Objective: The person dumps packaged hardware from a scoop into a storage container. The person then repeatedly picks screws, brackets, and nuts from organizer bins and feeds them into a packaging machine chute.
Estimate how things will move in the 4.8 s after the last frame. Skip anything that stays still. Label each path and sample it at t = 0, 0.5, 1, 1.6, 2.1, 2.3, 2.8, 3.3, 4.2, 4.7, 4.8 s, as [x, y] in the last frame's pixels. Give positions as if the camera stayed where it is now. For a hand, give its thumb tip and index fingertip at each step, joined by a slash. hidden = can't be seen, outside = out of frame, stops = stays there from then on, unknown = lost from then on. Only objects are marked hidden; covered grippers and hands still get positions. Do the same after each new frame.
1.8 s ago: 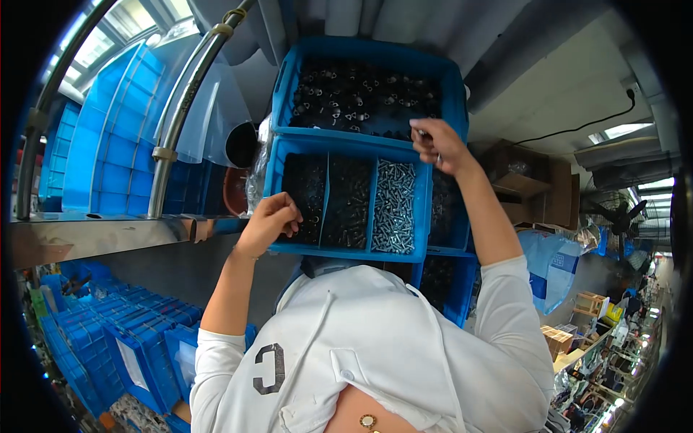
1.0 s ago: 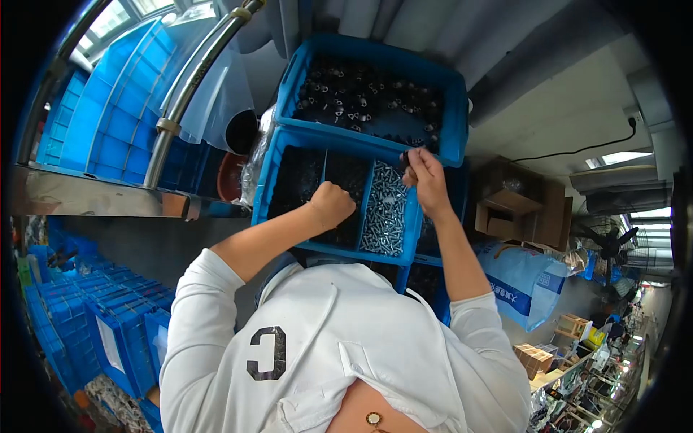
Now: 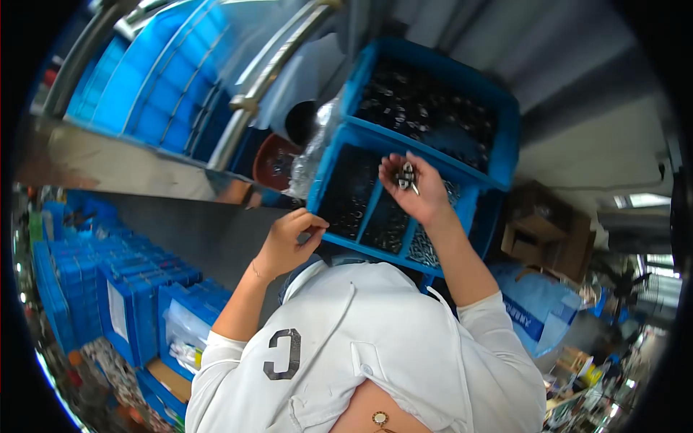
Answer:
handful of screws, nuts and brackets: hidden hidden hidden [453, 220] [442, 222] [459, 180] [480, 132] [439, 226] hidden hidden hidden
left hand: [320, 231]/[325, 223] [283, 226]/[292, 192] [341, 208]/[346, 204] [347, 186]/[352, 180] [388, 203]/[388, 207] [390, 209]/[388, 207] [392, 208]/[392, 202] [434, 220]/[441, 215] [284, 231]/[284, 195] [319, 222]/[328, 203] [341, 214]/[350, 203]
right hand: [408, 154]/[395, 157] [384, 89]/[368, 82] [429, 240]/[424, 222] [447, 220]/[447, 217] [447, 200]/[445, 220] [458, 172]/[458, 184] [478, 136]/[478, 141] [441, 201]/[432, 196] [397, 114]/[376, 113] [429, 231]/[427, 215] [429, 231]/[426, 214]

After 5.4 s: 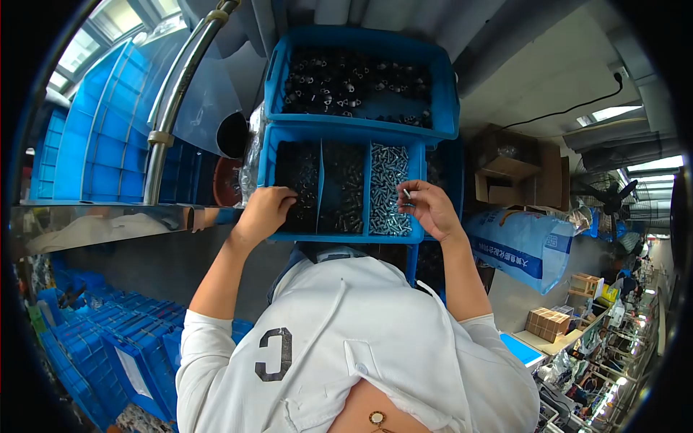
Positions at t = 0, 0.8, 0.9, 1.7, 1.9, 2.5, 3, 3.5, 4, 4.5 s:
handful of screws, nuts and brackets: [407, 198] [414, 104] [400, 92] [412, 129] [405, 183] [352, 148] hidden hidden hidden hidden
left hand: [291, 200]/[294, 196] [330, 199]/[332, 196] [330, 202]/[331, 200] [347, 171]/[340, 156] [373, 195]/[374, 181] [293, 205]/[295, 193] [244, 246]/[243, 211] [103, 119]/[87, 93] [165, 133]/[169, 130] [280, 254]/[271, 254]
right hand: [411, 189]/[402, 186] [413, 94]/[406, 100] [398, 102]/[401, 102] [413, 128]/[417, 137] [407, 169]/[400, 179] [355, 143]/[339, 132] [274, 113]/[282, 88] [387, 182]/[382, 162] [388, 169]/[388, 166] [362, 205]/[360, 202]

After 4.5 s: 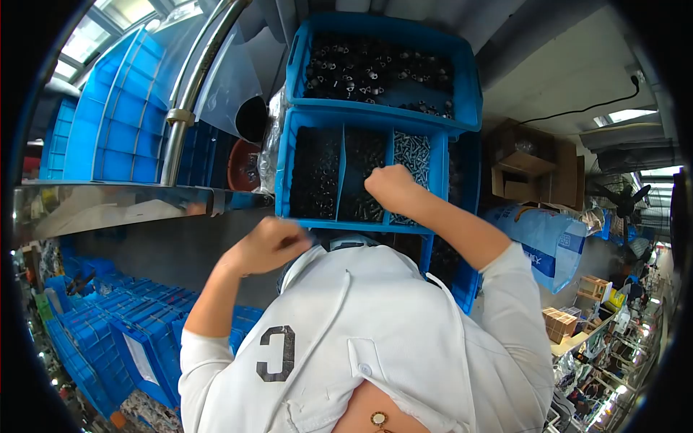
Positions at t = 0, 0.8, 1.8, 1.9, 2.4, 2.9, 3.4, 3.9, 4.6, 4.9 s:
clear plastic packaging film: [227, 87] [227, 87] [227, 87] [227, 87] [227, 87] [227, 87] [227, 87] [219, 80] [210, 95] [214, 96]
handful of screws, nuts and brackets: hidden [422, 166] [419, 192] [423, 190] [412, 186] [261, 105] hidden hidden hidden hidden
left hand: [301, 241]/[291, 241] [313, 192]/[316, 190] [371, 169]/[372, 162] [369, 167]/[371, 159] [404, 177]/[411, 171] [264, 229]/[260, 195] [190, 205]/[178, 193] [192, 82]/[187, 75] [156, 71]/[154, 68] [197, 121]/[195, 118]
right hand: [384, 193]/[382, 190] [406, 162]/[402, 164] [423, 168]/[418, 169] [429, 168]/[422, 167] [413, 165]/[406, 162] [264, 85]/[255, 89] [399, 145]/[401, 122] [404, 170]/[400, 148] [409, 162]/[407, 160] [407, 160]/[405, 153]

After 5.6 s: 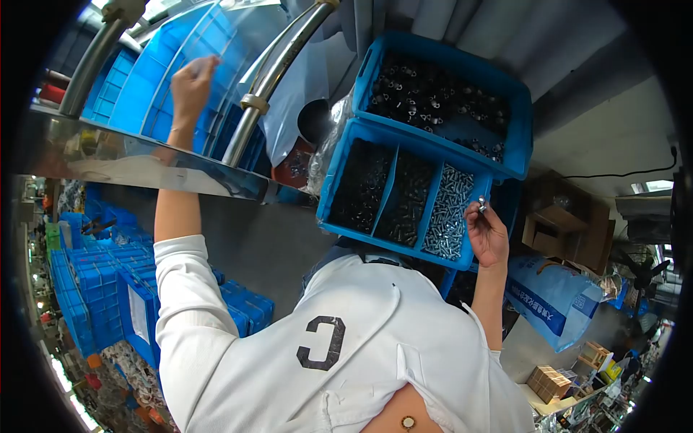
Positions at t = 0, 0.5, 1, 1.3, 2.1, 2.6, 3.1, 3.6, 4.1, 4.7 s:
clear plastic packaging film: [279, 87] [242, 101] [263, 86] [286, 84] [273, 80] [290, 88] stops
handful of screws, nuts and brackets: [481, 206] [466, 196] [468, 195] [471, 200] [466, 208] [469, 204] [457, 210] [472, 137] [481, 147] [510, 148]
left hand: [211, 56]/[211, 58] [100, 54]/[107, 51] [141, 65]/[141, 61] [243, 110]/[215, 79] [240, 131]/[240, 134] [271, 185]/[275, 183] [366, 197]/[371, 192] [371, 188]/[360, 188] [360, 176]/[362, 189] [378, 190]/[370, 197]
right hand: [487, 205]/[481, 200] [474, 193]/[467, 193] [475, 193]/[470, 193] [479, 196]/[473, 196] [473, 203]/[467, 203] [474, 205]/[471, 200] [461, 194]/[458, 208] [467, 146]/[472, 137] [474, 157]/[484, 152] [506, 137]/[503, 149]

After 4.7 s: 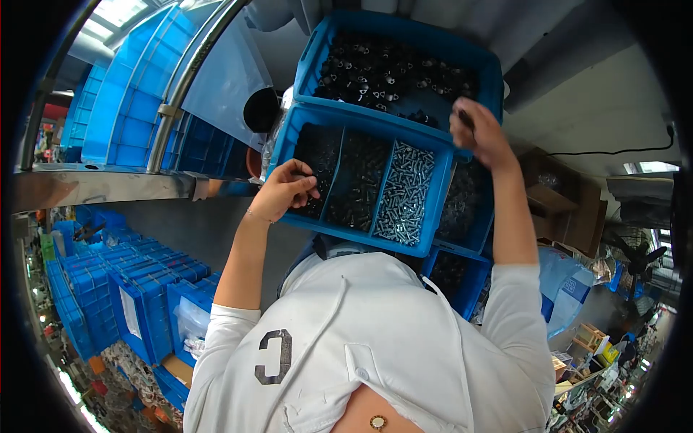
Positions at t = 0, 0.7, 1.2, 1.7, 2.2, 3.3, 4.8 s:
handful of screws, nuts and brackets: [465, 119] [406, 199] [424, 194] [423, 196] [265, 97] hidden hidden
left hand: [315, 175]/[307, 183] [327, 184]/[334, 175] [369, 179]/[370, 175] [409, 194]/[419, 185] [254, 218]/[250, 182] [317, 181]/[324, 177] [389, 178]/[395, 167]
right hand: [458, 107]/[456, 121] [405, 194]/[407, 199] [434, 179]/[425, 183] [426, 175]/[416, 172] [269, 87]/[271, 90] [408, 192]/[403, 186] [438, 148]/[423, 144]

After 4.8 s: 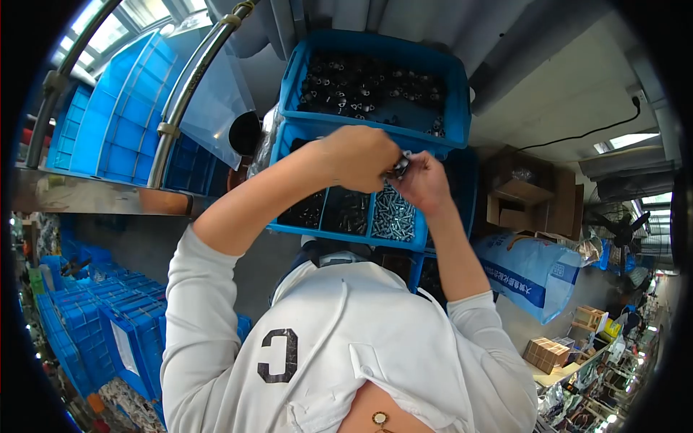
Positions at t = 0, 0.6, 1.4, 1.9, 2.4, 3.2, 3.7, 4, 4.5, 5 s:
handful of screws, nuts and brackets: [400, 167] [382, 177] hidden hidden hidden hidden hidden hidden hidden hidden
handful of screws, nuts and brackets: hidden hidden hidden hidden hidden [433, 157] [428, 108] [404, 149] [389, 188] hidden
left hand: [374, 183]/[378, 173] [299, 215]/[302, 208] [250, 231]/[243, 196] [308, 196]/[315, 188] [304, 200]/[303, 197] [347, 194]/[348, 191] [348, 202]/[344, 196] [352, 179]/[350, 173] [364, 185]/[375, 177] [245, 233]/[239, 200]
right hand: [415, 152]/[401, 151] [389, 157]/[375, 161] [378, 125]/[381, 118] [387, 214]/[384, 200] [386, 209]/[384, 206] [427, 136]/[431, 149] [430, 115]/[431, 114] [409, 141]/[400, 147] [399, 171]/[388, 171] [251, 97]/[242, 106]

